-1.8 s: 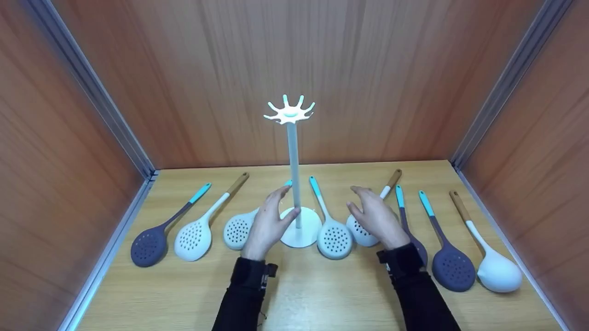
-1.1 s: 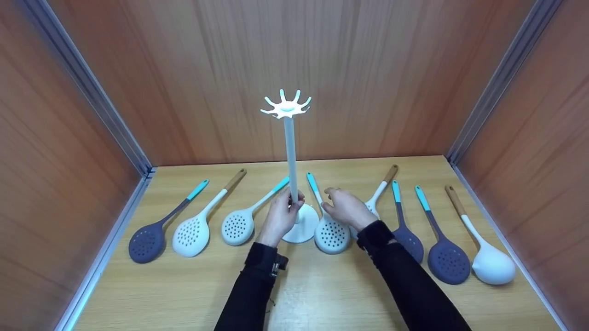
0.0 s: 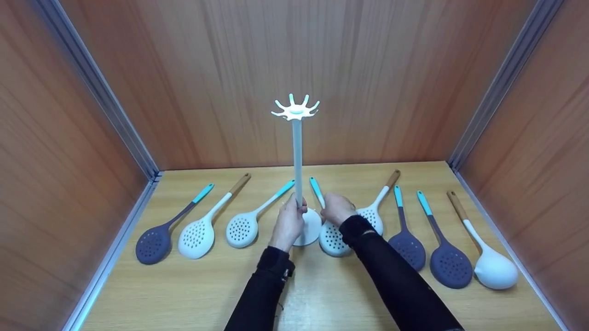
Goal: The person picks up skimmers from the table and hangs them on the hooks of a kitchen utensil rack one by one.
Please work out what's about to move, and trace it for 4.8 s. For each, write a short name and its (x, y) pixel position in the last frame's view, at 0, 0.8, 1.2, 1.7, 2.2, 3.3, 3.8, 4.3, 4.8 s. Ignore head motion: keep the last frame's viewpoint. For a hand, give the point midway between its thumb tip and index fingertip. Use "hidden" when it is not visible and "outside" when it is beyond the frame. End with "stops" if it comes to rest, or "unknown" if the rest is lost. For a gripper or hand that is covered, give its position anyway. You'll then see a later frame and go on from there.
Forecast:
light gray skimmer with turquoise handle: (329, 220) (338, 204) (343, 197) (341, 182) (340, 166) (339, 152) stops
right hand: (321, 212) (329, 196) (331, 188) (333, 175) (334, 160) (333, 147) stops

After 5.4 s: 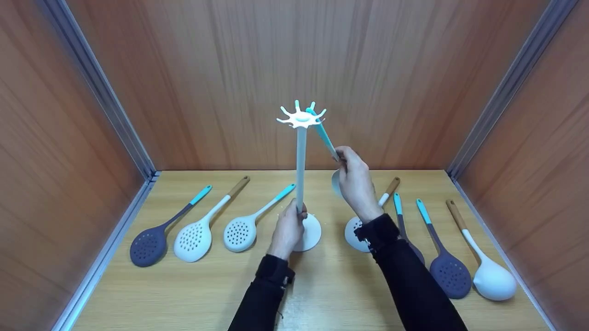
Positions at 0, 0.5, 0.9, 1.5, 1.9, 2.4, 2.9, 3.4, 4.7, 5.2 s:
light gray skimmer with turquoise handle: (337, 160) (333, 164) (326, 167) (322, 170) (321, 169) (316, 170) stops
right hand: (333, 158) (328, 160) (321, 161) (316, 165) (315, 165) (320, 166) (333, 171) (346, 176) (360, 190) (367, 197)

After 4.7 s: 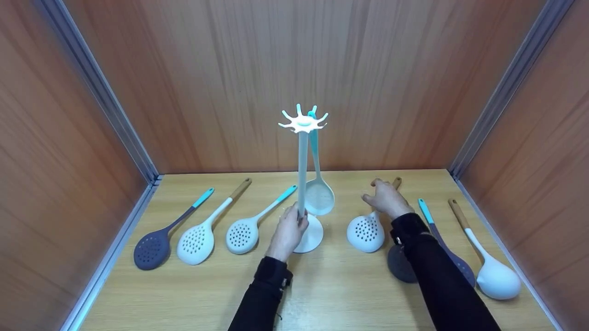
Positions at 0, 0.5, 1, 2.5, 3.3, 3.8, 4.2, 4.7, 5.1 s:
white skimmer with wooden handle: (377, 211) (377, 211) (377, 210) (370, 211) (366, 208) (367, 204) (368, 199) (369, 194) (369, 190)
right hand: (363, 191) (369, 197) (371, 202) (367, 200) (362, 200) (361, 194) (362, 191) (362, 187) (362, 185)

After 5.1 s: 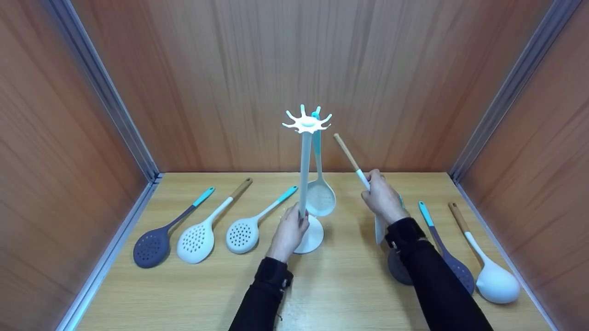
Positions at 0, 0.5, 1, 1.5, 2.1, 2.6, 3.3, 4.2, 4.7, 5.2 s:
white skimmer with wooden handle: (371, 192) (372, 188) (374, 182) (375, 177) (373, 172) (370, 170) (365, 168) (360, 167) (356, 168) (354, 170)
right hand: (363, 187) (365, 183) (368, 179) (369, 174) (368, 168) (365, 165) (360, 163) (354, 163) (350, 165) (347, 167)

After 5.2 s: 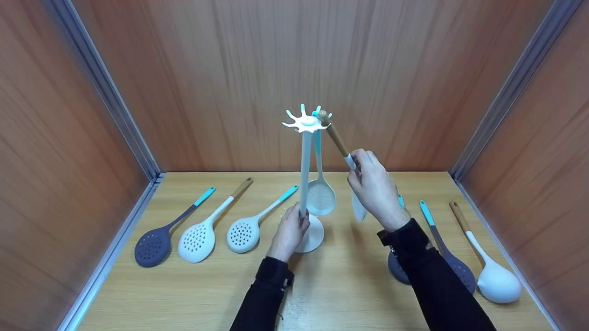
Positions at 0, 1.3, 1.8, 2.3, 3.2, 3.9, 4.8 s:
white skimmer with wooden handle: (354, 169) (340, 175) (338, 175) (338, 175) (331, 174) stops
right hand: (347, 166) (334, 172) (332, 174) (334, 174) (343, 172) (365, 175) (381, 185)

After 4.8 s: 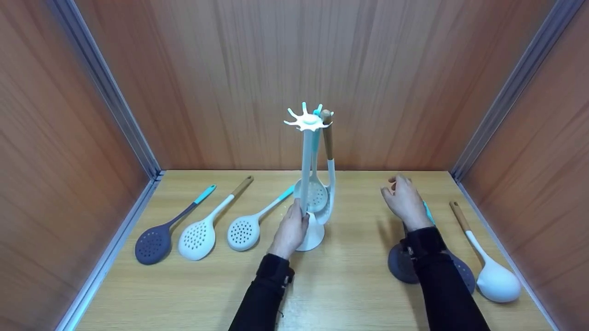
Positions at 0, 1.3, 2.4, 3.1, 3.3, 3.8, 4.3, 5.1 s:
dark gray skimmer with turquoise handle: (407, 236) (407, 236) (407, 237) (407, 236) (406, 235) (406, 230) (405, 223) (401, 209)
right hand: (382, 184) (395, 203) (398, 221) (400, 221) (400, 219) (399, 211) (393, 207) (388, 195)

